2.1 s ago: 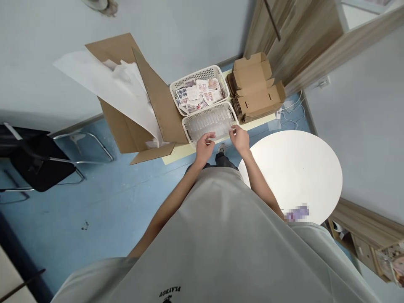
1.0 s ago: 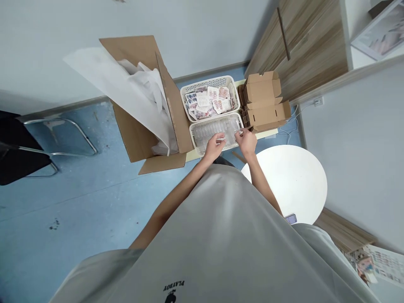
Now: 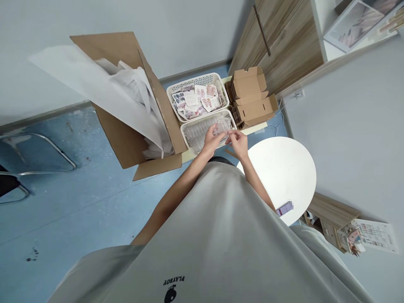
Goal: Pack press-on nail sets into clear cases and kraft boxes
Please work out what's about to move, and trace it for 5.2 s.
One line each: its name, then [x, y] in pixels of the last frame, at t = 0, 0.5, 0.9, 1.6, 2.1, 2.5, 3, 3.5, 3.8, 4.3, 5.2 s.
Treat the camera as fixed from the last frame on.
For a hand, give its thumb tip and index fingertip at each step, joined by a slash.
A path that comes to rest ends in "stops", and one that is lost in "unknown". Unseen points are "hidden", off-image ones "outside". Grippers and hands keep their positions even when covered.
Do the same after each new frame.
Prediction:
clear plastic hinged case: [223, 130] [226, 125] [225, 127] [241, 132] [250, 134] [254, 139] [255, 167] [259, 191] [259, 200] [267, 214] [263, 203]
right hand: [228, 130]/[226, 134] [233, 123]/[233, 127] [231, 121]/[229, 123] [238, 135]/[237, 130] [248, 134]/[242, 130] [262, 124]/[247, 131] [258, 159]/[252, 151] [263, 181]/[256, 175] [260, 186]/[254, 179] [258, 199]/[253, 190] [258, 204]/[261, 196]

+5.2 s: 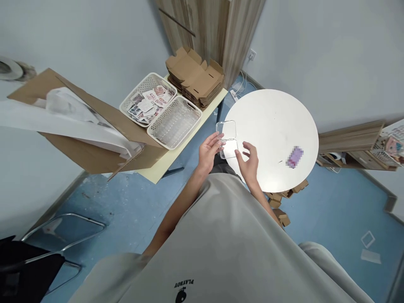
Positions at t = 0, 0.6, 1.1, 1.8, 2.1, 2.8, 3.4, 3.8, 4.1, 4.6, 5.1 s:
clear plastic hinged case: [227, 139] [226, 138] [221, 144] [230, 144] [234, 143] [236, 141] stops
card of teal press-on nails: hidden hidden hidden hidden hidden hidden [143, 108] [142, 107] [154, 96] [213, 132] [241, 143]
left hand: [222, 140]/[219, 133] [223, 145]/[219, 134] [216, 140]/[216, 135] [228, 140]/[227, 139] [226, 136]/[225, 133] [193, 114]/[193, 114] [161, 119]/[163, 121] [161, 126]/[163, 128] [168, 124]/[166, 124] [211, 125]/[210, 125] [240, 145]/[238, 142]
right hand: [236, 150]/[239, 144] [229, 137]/[225, 135] [227, 139]/[223, 141] [232, 142]/[229, 145] [239, 141]/[237, 142] [231, 118]/[230, 121] [147, 113]/[141, 107] [140, 111]/[142, 105] [152, 92]/[156, 100] [215, 125]/[213, 134] [246, 140]/[246, 137]

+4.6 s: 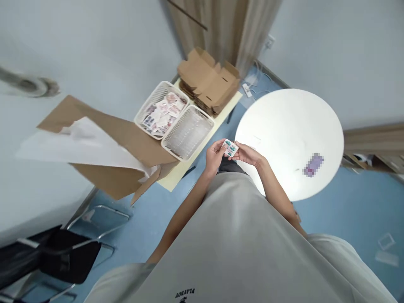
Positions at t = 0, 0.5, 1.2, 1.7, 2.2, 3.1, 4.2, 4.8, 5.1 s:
card of teal press-on nails: [230, 149] [260, 163] [261, 167] [262, 165] [258, 168] [247, 168] [249, 177] [248, 174] [254, 178]
left hand: [228, 143]/[226, 140] [260, 168]/[256, 161] [256, 177]/[252, 171] [258, 182]/[254, 173] [253, 186]/[252, 175] [235, 174]/[238, 176] [242, 185]/[239, 169] [242, 184]/[240, 175] [250, 185]/[249, 184]
right hand: [232, 142]/[229, 149] [267, 163]/[266, 157] [274, 171]/[275, 159] [259, 177]/[256, 170] [249, 183]/[252, 169] [257, 178]/[257, 167] [252, 182]/[241, 171] [256, 178]/[250, 167] [257, 181]/[252, 163]

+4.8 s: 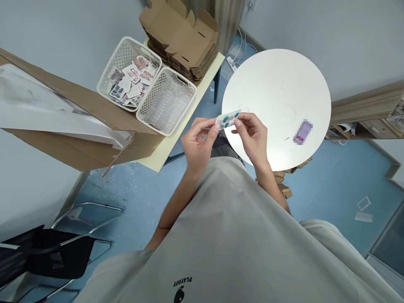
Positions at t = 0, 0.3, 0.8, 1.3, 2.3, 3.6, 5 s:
clear plastic hinged case: hidden hidden [242, 114] [242, 114] [242, 114] [242, 114] [241, 125]
card of teal press-on nails: [229, 120] [235, 125] [232, 115] [235, 117] [241, 116] [235, 125] [240, 126]
left hand: [221, 126]/[219, 122] [232, 133]/[231, 135] [236, 133]/[232, 123] [229, 122]/[228, 117] [239, 122]/[234, 118] [228, 119]/[229, 117] [239, 125]/[236, 124]
right hand: [237, 121]/[231, 117] [238, 122]/[233, 107] [237, 126]/[227, 117] [245, 117]/[236, 112] [251, 114]/[239, 115] [240, 125]/[240, 127] [246, 123]/[247, 122]

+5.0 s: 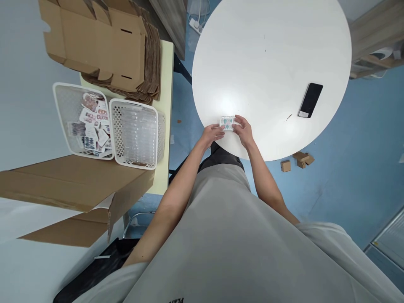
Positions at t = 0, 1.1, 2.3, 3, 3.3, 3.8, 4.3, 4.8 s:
clear plastic hinged case: [227, 124] [224, 116] stops
card of teal press-on nails: [227, 124] [224, 116] stops
white foam wrapping sheet: [35, 215] [35, 215] [35, 215] [35, 215] [35, 215] [35, 215] [26, 218] outside
left hand: [224, 125]/[222, 123] [216, 124]/[209, 116] [308, 94]/[296, 89] [240, 131]/[234, 128] [181, 166]/[179, 153] outside/[54, 265] outside/[35, 272] [47, 266]/[33, 243]
right hand: [231, 122]/[233, 116] [233, 124]/[234, 117] [306, 94]/[310, 86] [266, 115]/[265, 104] [209, 136]/[206, 116] [78, 256]/[55, 235] [71, 226]/[66, 222] outside

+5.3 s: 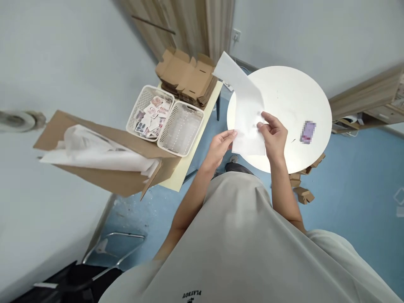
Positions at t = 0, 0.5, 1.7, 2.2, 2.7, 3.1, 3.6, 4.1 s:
white foam wrapping sheet: [245, 103] [260, 124] [253, 122] [257, 126] [262, 126] [263, 127] [260, 128] [261, 132]
left hand: [237, 129]/[241, 133] [259, 125]/[258, 129] [252, 131]/[252, 133] [249, 131]/[250, 133] unknown
right hand: [259, 122]/[261, 114] [269, 126]/[267, 126] [251, 135]/[251, 135] [265, 132]/[263, 137] [275, 140]/[273, 145] [261, 128]/[266, 122] [259, 134]/[267, 119] [262, 144]/[272, 134]

